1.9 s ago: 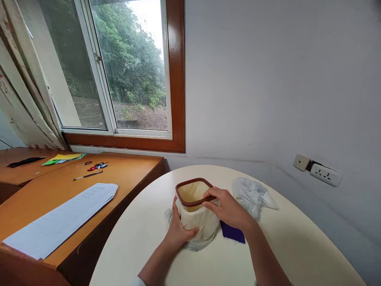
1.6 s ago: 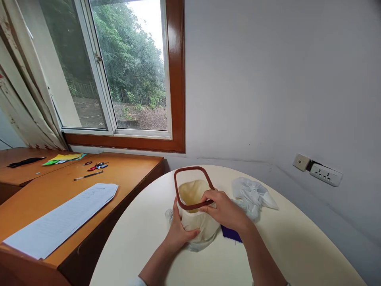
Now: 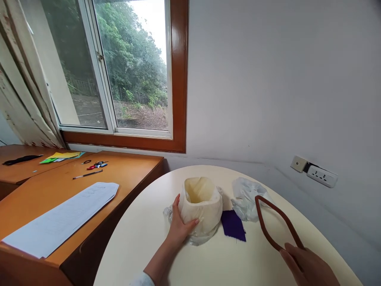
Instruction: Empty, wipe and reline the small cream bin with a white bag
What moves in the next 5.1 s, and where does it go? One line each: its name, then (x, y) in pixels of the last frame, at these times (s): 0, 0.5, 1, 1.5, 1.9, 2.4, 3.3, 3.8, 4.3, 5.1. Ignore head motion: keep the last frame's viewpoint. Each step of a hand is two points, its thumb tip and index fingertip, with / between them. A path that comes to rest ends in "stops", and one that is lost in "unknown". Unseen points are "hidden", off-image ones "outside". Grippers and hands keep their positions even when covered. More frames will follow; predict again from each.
brown square bin rim: (279, 225) (295, 279) (295, 274) (303, 274) (306, 276) stops
white plastic bag: (201, 212) (201, 209) (201, 209) (201, 208) (201, 209) (201, 204) (197, 206) (195, 202) (196, 192) (194, 194)
small cream bin: (200, 205) (202, 203) (202, 203) (201, 202) (200, 203) (199, 198) stops
left hand: (197, 218)/(179, 194) (197, 216)/(181, 194) (197, 217)/(181, 195) (197, 216)/(184, 198) (197, 216)/(184, 199) (195, 214)/(185, 199) (171, 210)/(164, 205) (166, 203)/(163, 205) (160, 200)/(157, 197) (162, 200)/(163, 190)
right hand: (278, 250)/(286, 266) outside outside outside (283, 254)/(274, 249) (229, 185)/(225, 181) (217, 201)/(223, 189) (226, 185)/(223, 181) (234, 179)/(229, 175) (217, 181)/(215, 172)

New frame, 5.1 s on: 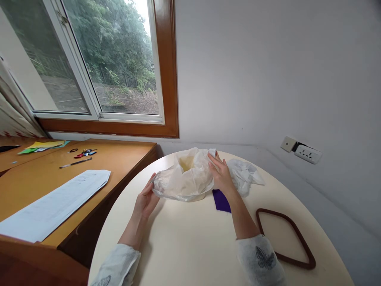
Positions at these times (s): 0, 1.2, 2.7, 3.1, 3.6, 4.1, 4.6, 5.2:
white plastic bag: (186, 176) (189, 168) (210, 198) (222, 239) (212, 234) (211, 237) (203, 260) (219, 248)
left hand: (154, 183)/(155, 174) (155, 163)/(157, 156) (154, 225)/(140, 229) outside (204, 211)/(200, 202) (202, 207)/(200, 204) (209, 214)/(206, 191) (220, 242)/(218, 231)
right hand: (208, 162)/(206, 153) (231, 154)/(225, 149) (287, 209)/(287, 213) (271, 238)/(255, 215) (246, 282)/(220, 267) (234, 195)/(227, 182) (212, 211)/(205, 198) (230, 185)/(228, 182)

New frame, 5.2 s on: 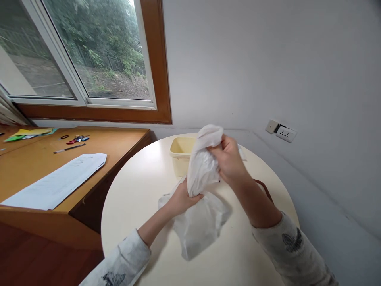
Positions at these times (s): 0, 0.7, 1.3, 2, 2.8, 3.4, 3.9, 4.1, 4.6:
white plastic bag: (199, 192) (219, 164) (214, 171) (203, 191) (201, 188) (194, 197) (151, 164) (139, 168) (143, 182)
left hand: (203, 195)/(202, 189) (169, 198)/(168, 199) (177, 197)/(173, 198) (185, 218)/(174, 220) (166, 214)/(160, 221) (189, 214)/(203, 211) (155, 176)/(154, 164) (148, 172)/(144, 155) (148, 177)/(152, 160)
right hand: (204, 142)/(204, 141) (258, 135)/(258, 134) (196, 203)/(195, 207) (220, 163)/(226, 174) (231, 157)/(238, 168) (213, 151)/(222, 164) (205, 161)/(203, 149) (209, 166)/(206, 155) (209, 184)/(206, 175)

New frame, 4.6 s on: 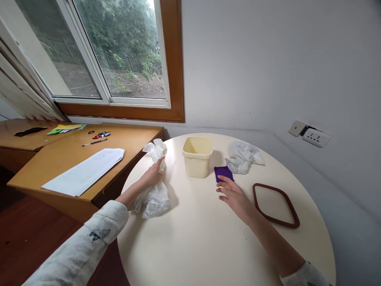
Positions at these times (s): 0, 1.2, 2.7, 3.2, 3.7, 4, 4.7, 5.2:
white plastic bag: (155, 179) (162, 171) (146, 177) stops
knotted white plastic bag: (243, 156) (243, 156) (243, 156) (238, 153) (238, 154) (246, 137) (200, 135) (191, 141)
small cream bin: (198, 157) (198, 157) (197, 154) (196, 154) (197, 155) (197, 155) (196, 162) (194, 164)
left hand: (160, 174)/(164, 157) (161, 173)/(168, 158) (194, 171)/(187, 156) (195, 171)/(185, 156) (198, 173)/(186, 158) (198, 173)/(186, 158) (199, 174)/(187, 158) (197, 171)/(184, 156)
right hand: (222, 188)/(219, 178) (224, 190)/(219, 184) (221, 191)/(219, 191) (244, 159)/(244, 152) (246, 150)/(247, 151) (257, 122)/(257, 123) (208, 117)/(209, 119) (196, 127)/(195, 129)

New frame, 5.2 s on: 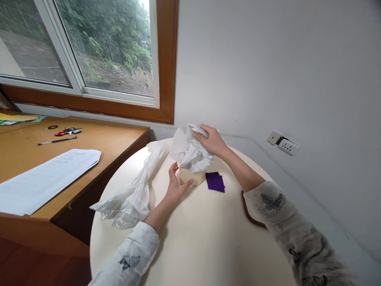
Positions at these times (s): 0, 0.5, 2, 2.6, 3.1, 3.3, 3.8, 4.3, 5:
knotted white plastic bag: (191, 149) (196, 148) (199, 147) (200, 151) (204, 159) (206, 159) (213, 150) (213, 145) (212, 149)
small cream bin: (192, 173) (207, 174) stops
left hand: (192, 179)/(178, 163) (184, 162)/(180, 152) (187, 153)/(188, 149) (189, 158)/(189, 163) (185, 162)/(183, 167) (188, 162)/(183, 168) (202, 150)/(199, 152) (207, 162)/(210, 147) (201, 156)/(202, 156)
right hand: (196, 134)/(194, 135) (213, 139)/(206, 140) (209, 151)/(205, 148) (208, 156)/(204, 155) (206, 170)/(210, 151) (211, 157)/(207, 154) (222, 134)/(220, 135) (226, 131)/(225, 131) (230, 132)/(225, 129)

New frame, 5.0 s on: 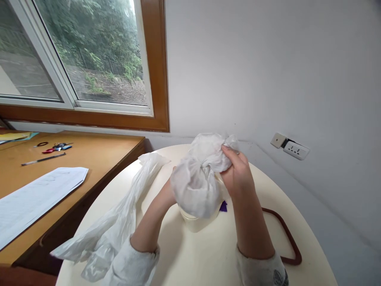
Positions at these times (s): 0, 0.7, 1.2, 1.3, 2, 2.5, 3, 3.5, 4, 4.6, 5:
knotted white plastic bag: (201, 172) (200, 184) (199, 183) (198, 183) (198, 187) (198, 188) (198, 189) (198, 192) (197, 193) (198, 195) (199, 196)
left hand: (193, 175)/(194, 175) (198, 176)/(200, 173) (194, 176)/(198, 170) (193, 176)/(195, 166) (193, 178)/(194, 172) (192, 177)/(193, 175) (193, 175)/(192, 174) (190, 176)/(188, 174) (188, 173)/(188, 171) (190, 177)/(190, 179) (188, 174)/(189, 175)
right hand: (223, 147)/(218, 142) (206, 172)/(196, 174) (206, 173)/(197, 169) (206, 174)/(195, 169) (205, 178)/(202, 177) (202, 180)/(197, 180) stops

